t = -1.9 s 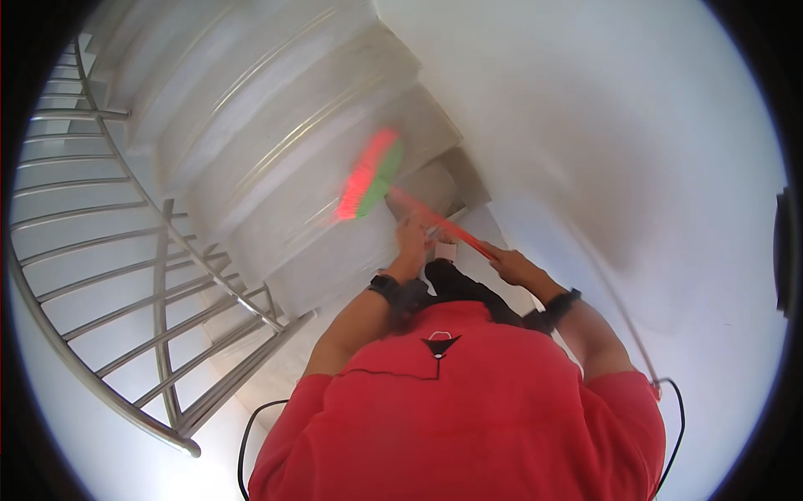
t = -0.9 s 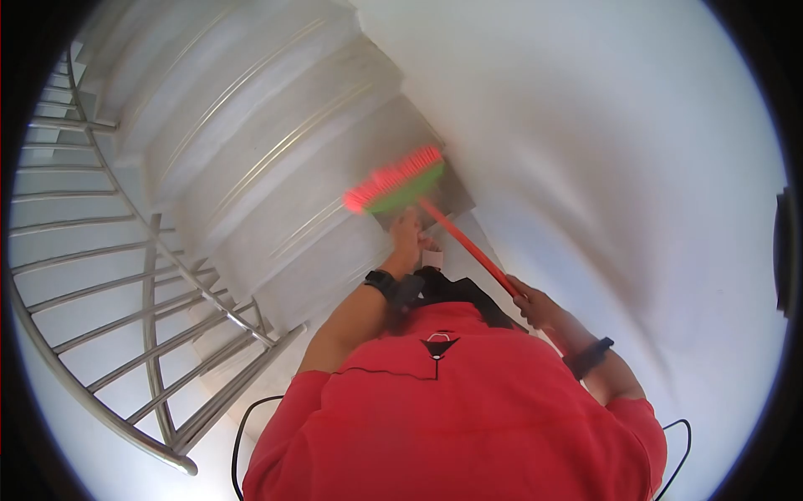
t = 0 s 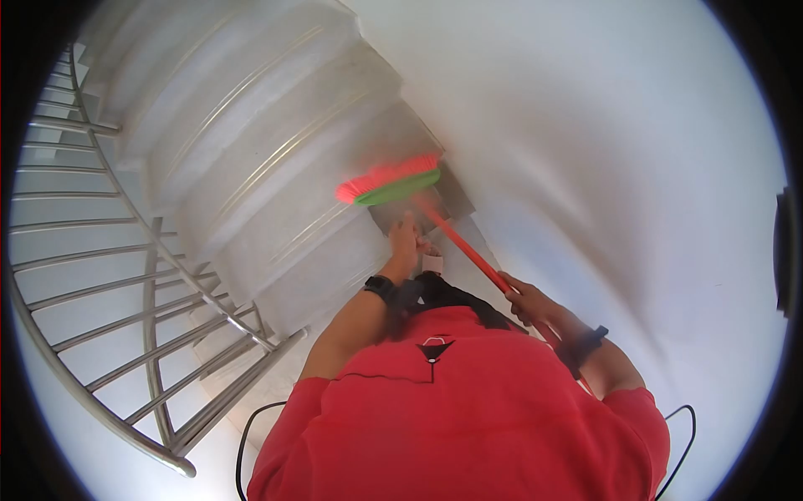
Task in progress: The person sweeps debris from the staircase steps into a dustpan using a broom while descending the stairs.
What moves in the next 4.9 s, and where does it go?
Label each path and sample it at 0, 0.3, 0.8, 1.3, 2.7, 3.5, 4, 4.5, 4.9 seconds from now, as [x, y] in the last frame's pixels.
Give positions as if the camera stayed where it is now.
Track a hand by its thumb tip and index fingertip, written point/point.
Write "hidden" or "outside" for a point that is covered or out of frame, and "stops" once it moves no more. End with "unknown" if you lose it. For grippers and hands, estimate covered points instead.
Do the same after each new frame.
red and green broom: [438, 219] [406, 184] [444, 216] [423, 224] [260, 365] [281, 319] [277, 324] [316, 325] [300, 327]
gray long-handled dustpan: [414, 208] [414, 203] [417, 211] [396, 224] [288, 404] [311, 406] [320, 403] [331, 403] [334, 389]
left hand: [409, 212]/[412, 226] [408, 212]/[412, 228] [411, 212]/[414, 227] [397, 226]/[403, 236] [318, 428]/[328, 431] [340, 442]/[347, 442] [342, 444]/[350, 444] [353, 440]/[362, 440] [348, 437]/[359, 438]
right hand: [509, 295]/[502, 276] [469, 240]/[460, 219] [505, 291]/[501, 273] [492, 299]/[487, 277] [285, 348]/[277, 343] [316, 296]/[309, 292] [309, 311]/[305, 303] [376, 315]/[363, 307] [338, 308]/[329, 304]

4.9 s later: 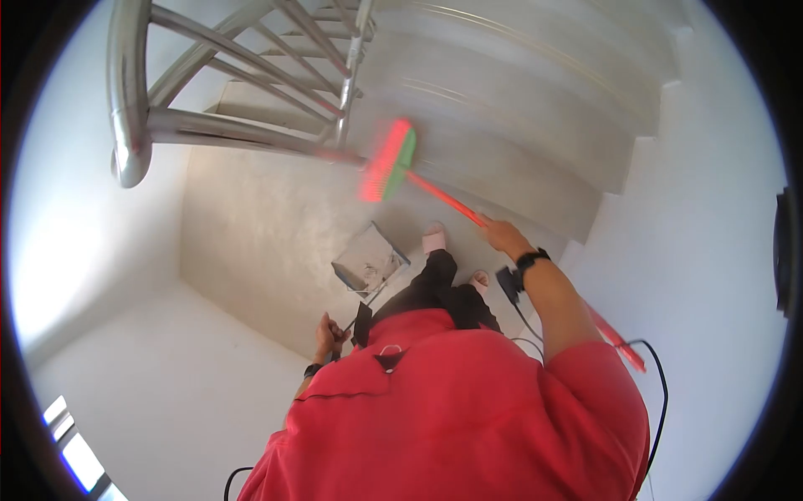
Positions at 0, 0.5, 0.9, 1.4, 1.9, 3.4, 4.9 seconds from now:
red and green broom: [429, 188] [537, 257] [484, 237] [527, 328] [496, 353] [468, 394] [399, 388]
gray long-handled dustpan: [369, 261] [382, 257] [401, 267] [395, 291] [399, 312] [388, 352] [368, 369]
left hand: [324, 312]/[332, 324] [334, 299]/[341, 311] [324, 302]/[328, 317] [316, 298]/[316, 313] [310, 309]/[307, 322] [311, 326]/[303, 335] [348, 358]/[339, 359]
right hand: [485, 227]/[479, 212] [570, 335]/[572, 314] [510, 290]/[504, 269] [502, 384]/[512, 369] [476, 390]/[485, 371] [434, 414]/[448, 402] [358, 420]/[370, 414]

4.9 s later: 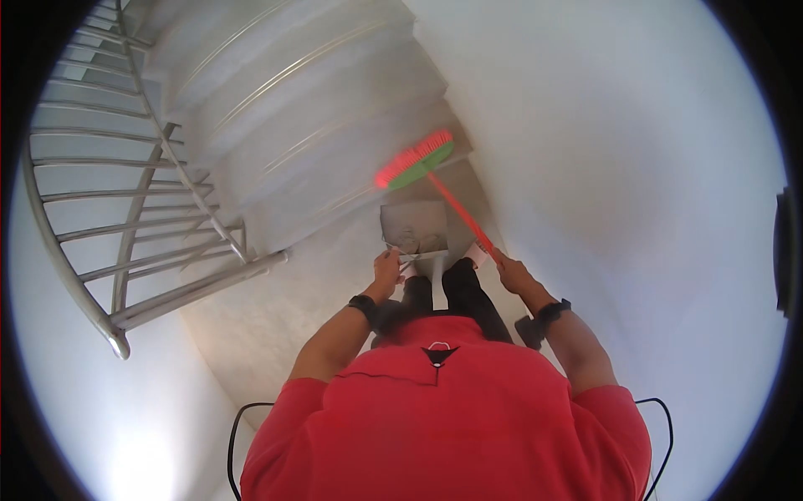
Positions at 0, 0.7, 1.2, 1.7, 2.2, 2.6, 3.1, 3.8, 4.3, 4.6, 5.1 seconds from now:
red and green broom: [449, 198] [473, 157] [481, 174] [490, 189] [487, 170] [483, 185] [479, 178] [472, 183] [459, 201] [462, 180] [442, 190]
gray long-handled dustpan: [414, 227] [460, 185] [473, 174] [483, 175] [480, 171] [481, 174] [477, 173] [453, 180] [443, 186] [433, 188] [411, 197]
left hand: [396, 247]/[397, 259] [447, 214]/[448, 224] [460, 193]/[462, 203] [471, 177]/[474, 187] [470, 178]/[473, 188] [470, 181]/[473, 192] [462, 184]/[466, 195] [442, 194]/[446, 202] [432, 198]/[436, 205] [420, 203]/[424, 212] [399, 212]/[403, 222]
right hand: [499, 265]/[495, 249] [518, 219]/[513, 202] [525, 242]/[521, 223] [535, 268]/[530, 251] [527, 236]/[522, 224] [531, 253]/[531, 234] [524, 247]/[523, 229] [521, 245]/[519, 227] [524, 275]/[518, 261] [498, 240]/[495, 226] [498, 251]/[493, 234]

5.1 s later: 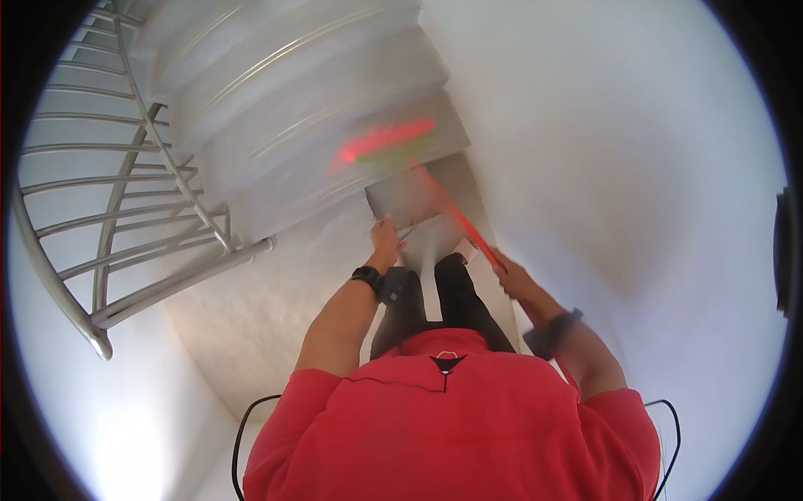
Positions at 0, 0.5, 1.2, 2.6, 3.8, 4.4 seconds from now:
red and green broom: [439, 194] [418, 228] [378, 241] [457, 214] [449, 167] [484, 229]
gray long-handled dustpan: [404, 198] [392, 217] [387, 216] [353, 228] [336, 262] [311, 330]
left hand: [389, 214]/[393, 226] [369, 222]/[372, 233] [352, 232]/[357, 242] [308, 275]/[313, 287] [329, 309]/[351, 303] [370, 408]/[378, 402]
right hand: [496, 266]/[492, 247] [487, 308]/[484, 287] [456, 318]/[451, 295] [504, 303]/[505, 284] [498, 188]/[492, 176] [532, 256]/[530, 254]

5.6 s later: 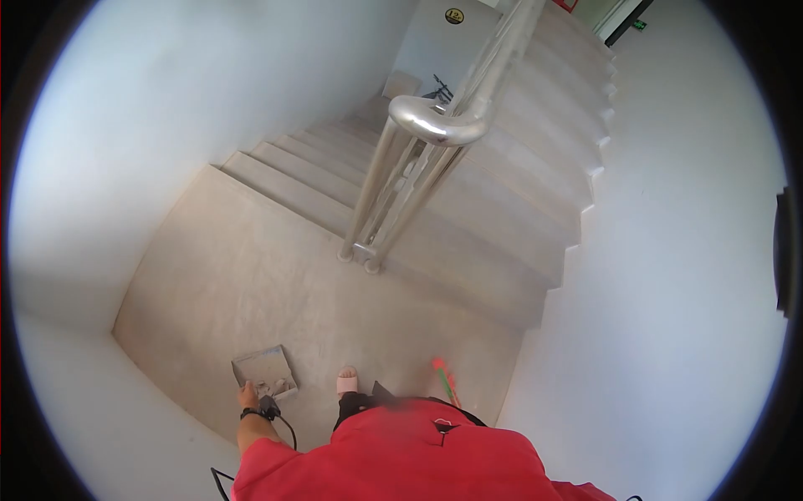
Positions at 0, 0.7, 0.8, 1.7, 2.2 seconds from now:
red and green broom: [449, 386] [451, 373] [458, 377] [369, 354] [442, 369]
left hand: [247, 381]/[249, 385] [226, 393]/[213, 398] [222, 388]/[204, 392] [392, 368]/[393, 370] [445, 382]/[443, 383]
right hand: [483, 418]/[486, 413] [488, 432]/[492, 426] [491, 442]/[494, 435] [528, 446]/[533, 434] [575, 454]/[574, 454]

